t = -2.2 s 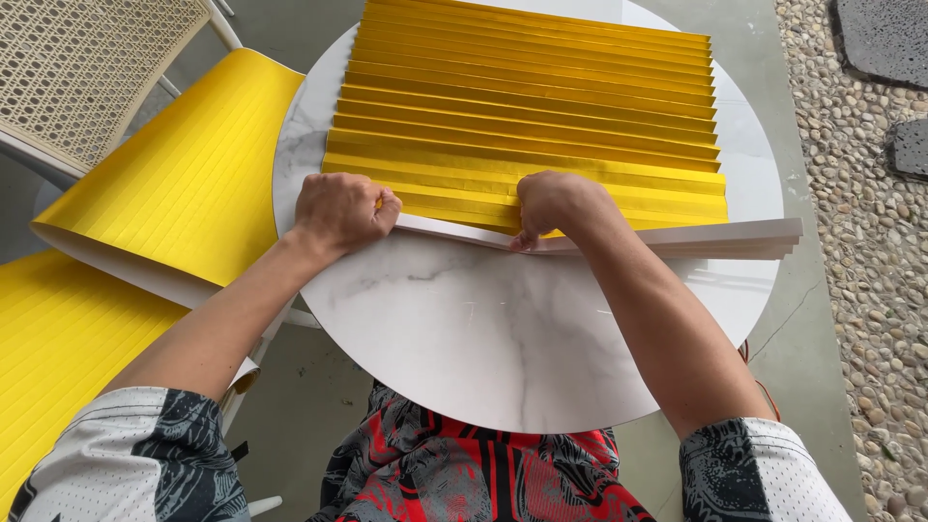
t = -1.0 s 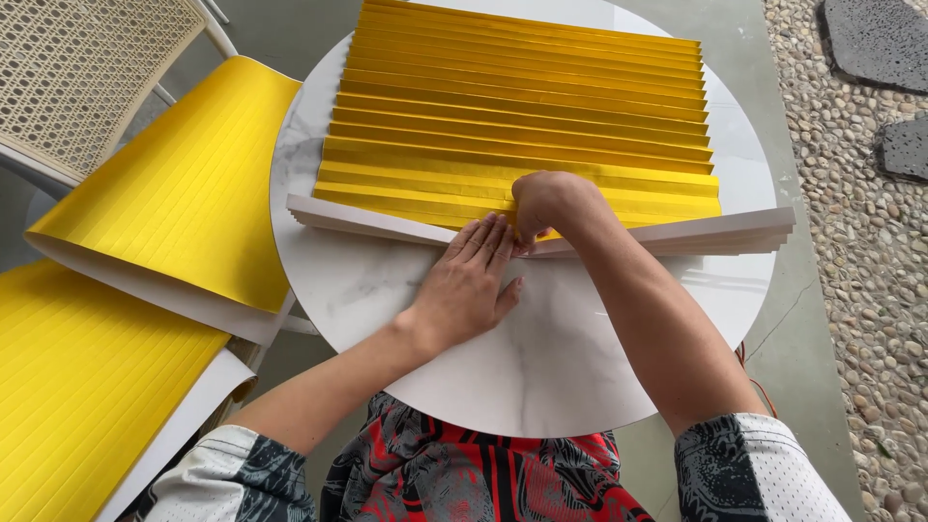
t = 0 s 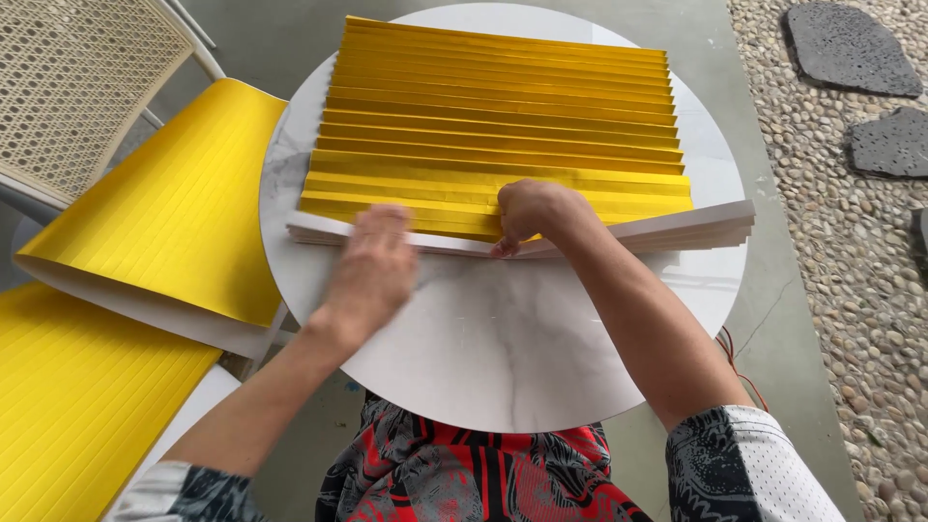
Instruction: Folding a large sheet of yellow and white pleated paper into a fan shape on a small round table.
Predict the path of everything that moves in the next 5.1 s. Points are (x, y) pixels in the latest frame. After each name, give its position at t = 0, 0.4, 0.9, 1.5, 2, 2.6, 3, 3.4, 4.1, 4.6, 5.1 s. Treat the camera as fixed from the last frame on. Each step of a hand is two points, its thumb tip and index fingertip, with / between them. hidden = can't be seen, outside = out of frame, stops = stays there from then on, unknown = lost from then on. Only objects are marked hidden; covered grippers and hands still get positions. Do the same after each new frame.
yellow and white pleated paper sheet: (497, 145) (494, 142) (492, 145) (494, 143) (495, 136) (491, 119) stops
left hand: (417, 255)/(411, 222) (493, 276)/(499, 239) (493, 280)/(497, 239) (492, 279)/(495, 238) (499, 249)/(506, 226) (491, 225)/(509, 208) (490, 225)/(509, 210) (489, 226)/(509, 211) (489, 225)/(510, 210) (499, 232)/(513, 215) (527, 240)/(535, 204)
right hand: (497, 262)/(510, 233) (536, 244)/(554, 248) (560, 244)/(573, 234) (572, 234)/(596, 239) (736, 200)/(734, 189) (695, 205)/(694, 192) (673, 215)/(683, 197) (653, 218)/(659, 200) (664, 209)/(676, 192) (665, 219)/(676, 196) (665, 226)/(655, 186)

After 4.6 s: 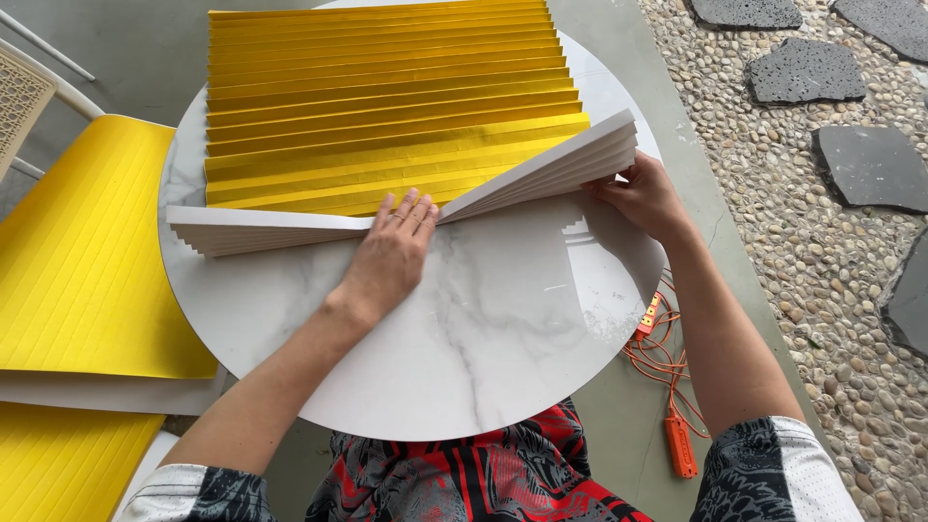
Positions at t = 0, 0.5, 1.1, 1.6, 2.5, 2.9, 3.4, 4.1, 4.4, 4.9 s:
left hand: (429, 235)/(441, 214) (458, 238)/(460, 200) stops
right hand: (589, 189)/(595, 165) (589, 197)/(574, 159) (622, 76)/(576, 114) (534, 140)/(515, 177) (550, 144)/(545, 176) (649, 180)/(598, 146) (585, 215)/(574, 180) (593, 211)/(569, 179) (616, 81)/(564, 111) (565, 140)/(530, 162)

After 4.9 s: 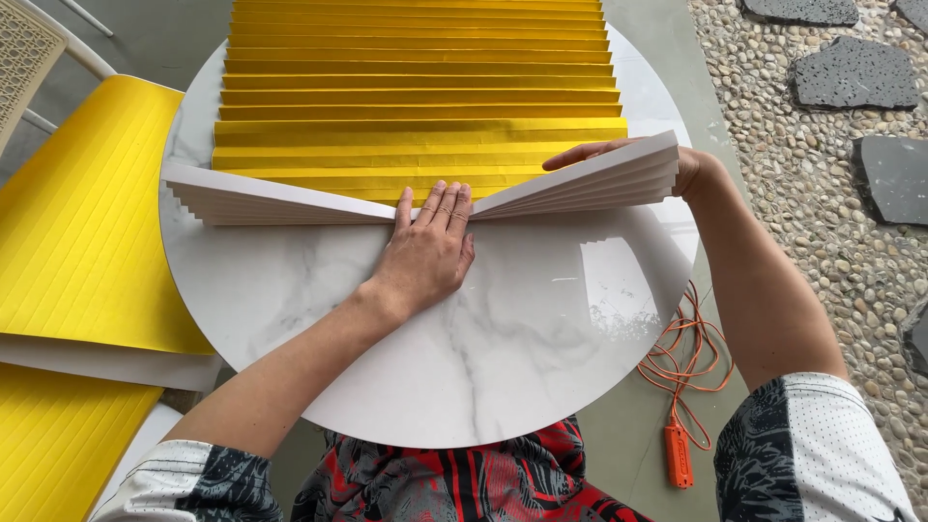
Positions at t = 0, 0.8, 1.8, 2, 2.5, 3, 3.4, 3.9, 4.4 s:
left hand: (471, 237)/(471, 195) (486, 217)/(506, 192) (489, 217)/(505, 192) (490, 216)/(505, 193) (493, 214)/(506, 192) (491, 214)/(505, 190) (491, 213)/(503, 189) (491, 216)/(504, 193) (488, 219)/(504, 197)
right hand: (596, 142)/(556, 162) (646, 143)/(578, 148) (618, 225)/(594, 187) (621, 214)/(602, 182) (613, 219)/(624, 181) (604, 222)/(620, 174) (595, 210)/(631, 157) (607, 221)/(616, 182) (628, 213)/(634, 202)

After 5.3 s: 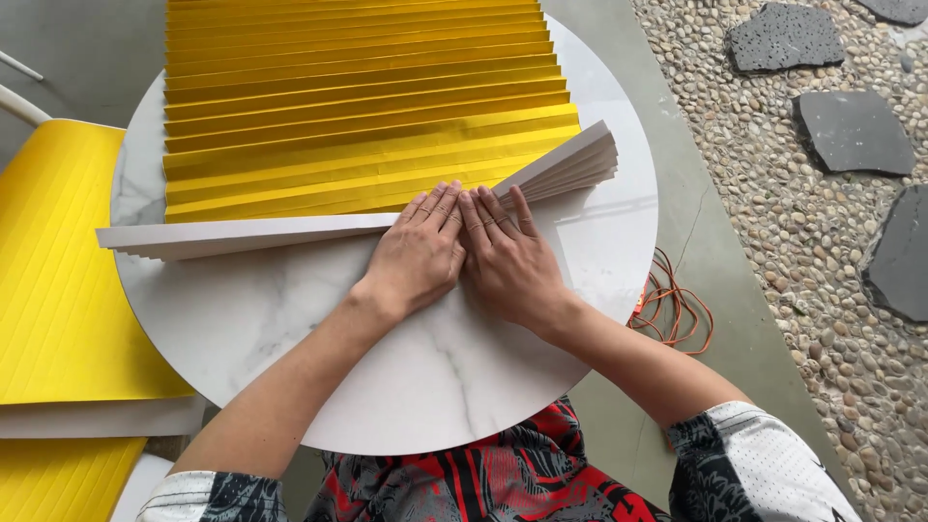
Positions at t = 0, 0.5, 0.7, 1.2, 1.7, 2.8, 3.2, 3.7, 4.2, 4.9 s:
left hand: (455, 243)/(465, 197) (457, 242)/(467, 200) (462, 243)/(471, 201) (483, 242)/(490, 188) (500, 239)/(491, 193) (490, 204)/(488, 184) (490, 203)/(487, 182) (494, 203)/(490, 178) (491, 207)/(504, 173) (490, 233)/(507, 184)
right hand: (474, 253)/(463, 199) (473, 240)/(473, 199) (556, 222)/(535, 191) (592, 182)/(589, 172) (581, 193)/(580, 184) (581, 185)/(586, 165) (570, 192)/(575, 148) (577, 193)/(582, 152) (584, 182)/(585, 151) (458, 243)/(484, 183)

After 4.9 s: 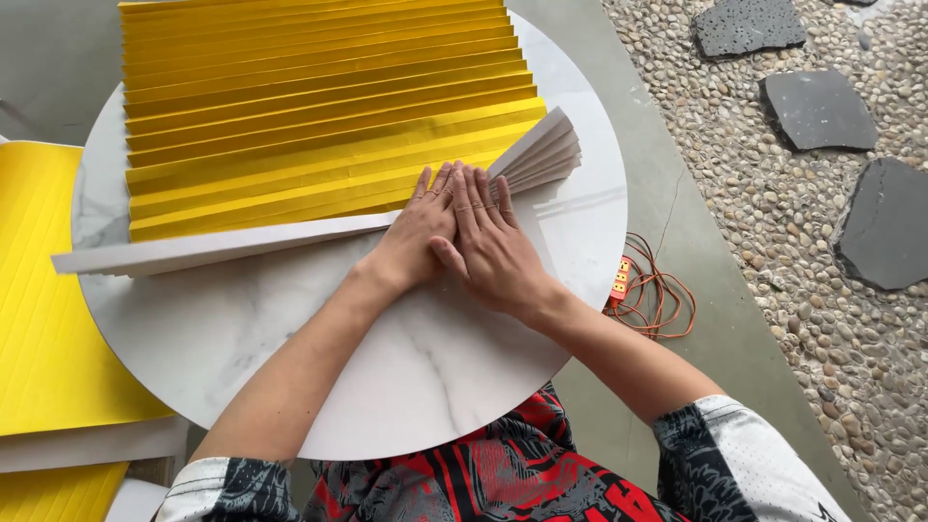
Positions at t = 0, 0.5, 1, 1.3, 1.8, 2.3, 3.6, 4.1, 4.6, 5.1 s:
left hand: (465, 230)/(479, 179) (472, 221)/(478, 183) (481, 221)/(500, 176) (481, 223)/(503, 181) (485, 227)/(505, 184) (468, 232)/(475, 187) (465, 227)/(479, 190) (463, 226)/(479, 190) (468, 231)/(480, 192) (299, 253)/(281, 202)
right hand: (431, 241)/(454, 180) (466, 236)/(475, 189) (573, 181)/(569, 162) (568, 188)/(566, 176) (527, 211)/(511, 173) (457, 230)/(482, 183) (512, 217)/(534, 177) (500, 226)/(513, 185) (464, 223)/(463, 179) (498, 218)/(529, 175)

